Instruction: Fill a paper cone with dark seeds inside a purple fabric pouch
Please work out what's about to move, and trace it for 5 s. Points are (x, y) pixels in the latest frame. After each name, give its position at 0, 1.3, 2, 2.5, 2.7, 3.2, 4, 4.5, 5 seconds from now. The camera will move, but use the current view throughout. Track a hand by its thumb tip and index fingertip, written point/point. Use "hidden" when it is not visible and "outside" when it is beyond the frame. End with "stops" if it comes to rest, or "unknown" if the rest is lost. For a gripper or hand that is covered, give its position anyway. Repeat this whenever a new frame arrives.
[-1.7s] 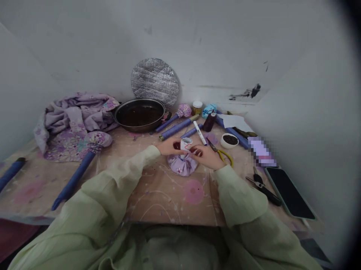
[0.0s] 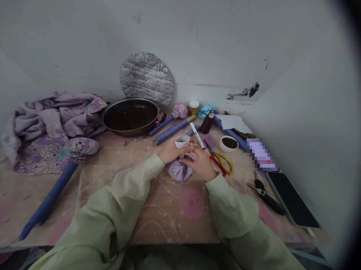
left hand: (196, 150)/(193, 143) (196, 145)/(193, 137) stops
right hand: (180, 158)/(183, 148) (184, 156)/(181, 155) stops

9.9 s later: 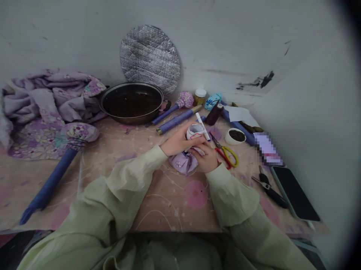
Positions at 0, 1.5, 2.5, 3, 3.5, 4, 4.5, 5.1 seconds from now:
purple fabric pouch: (184, 163) (184, 163) (189, 160) (188, 161) (185, 162) (186, 164) (186, 154) (185, 158)
left hand: (207, 140)/(201, 131) (207, 139)/(200, 130) (206, 141)/(201, 134) (204, 140)/(200, 132) (202, 143)/(202, 127) (187, 153)/(183, 150) (183, 140)/(182, 141) (202, 146)/(200, 136)
right hand: (189, 149)/(189, 148) (191, 149)/(190, 148) (266, 145)/(270, 143) (258, 143)/(247, 144) (188, 146)/(190, 144) (190, 147)/(190, 145) (189, 138)/(188, 135) (186, 145)/(186, 136)

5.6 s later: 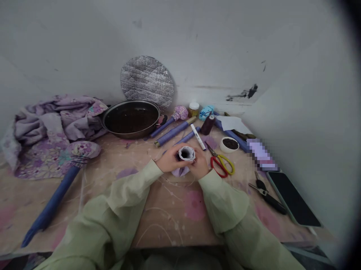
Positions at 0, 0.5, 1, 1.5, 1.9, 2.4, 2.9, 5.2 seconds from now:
purple fabric pouch: (181, 171) (181, 171) (180, 167) (180, 168) (180, 168) (180, 168) (181, 167) (180, 158)
white paper cone: (187, 154) (184, 154) (181, 144) (181, 142) (182, 143) (182, 143) (183, 145) (170, 133)
left hand: (193, 164)/(193, 151) (194, 164)/(191, 151) (190, 151)/(186, 141) (191, 150)/(185, 141) (191, 150)/(186, 142) (192, 151)/(187, 140) (191, 154)/(189, 145) (180, 139)/(178, 142)
right hand: (184, 158)/(183, 156) (185, 158)/(183, 155) (184, 156)/(184, 151) (185, 158)/(185, 147) (185, 157)/(183, 150) (186, 158)/(185, 145) (192, 156)/(190, 144) unknown

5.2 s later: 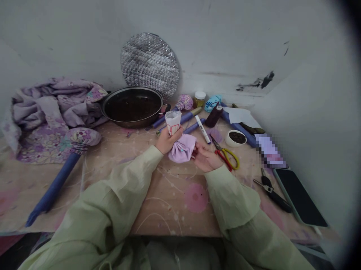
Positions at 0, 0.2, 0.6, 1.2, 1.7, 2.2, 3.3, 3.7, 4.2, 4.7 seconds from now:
purple fabric pouch: (182, 149) (182, 150) (182, 153) (183, 161) (182, 165) (183, 170) stops
white paper cone: (173, 122) (176, 124) (180, 127) (184, 141) (185, 143) (187, 159) (187, 155) (188, 160) (190, 161) (190, 158)
left hand: (184, 129)/(181, 133) (186, 131)/(183, 134) (188, 134)/(185, 136) (192, 154)/(190, 143) (190, 159)/(190, 149) (188, 167)/(194, 159) (189, 166)/(193, 156) (187, 167)/(194, 161) (190, 168)/(196, 161) (190, 167)/(196, 159)

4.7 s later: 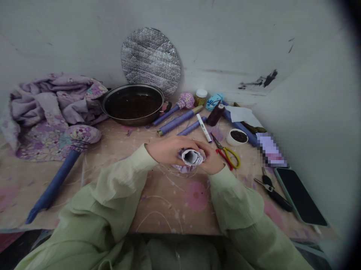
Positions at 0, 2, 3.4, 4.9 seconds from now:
white paper cone: (192, 157) (187, 145) (183, 145) (184, 143)
small white cup of dark seeds: (238, 137) (238, 138) (211, 140) (205, 143)
left hand: (192, 165)/(198, 158) (189, 161)/(195, 140) (192, 152)/(192, 148) (194, 153)/(202, 135)
right hand: (188, 160)/(187, 143) (229, 141)/(240, 136) (204, 153)/(216, 130) (199, 157)/(210, 131)

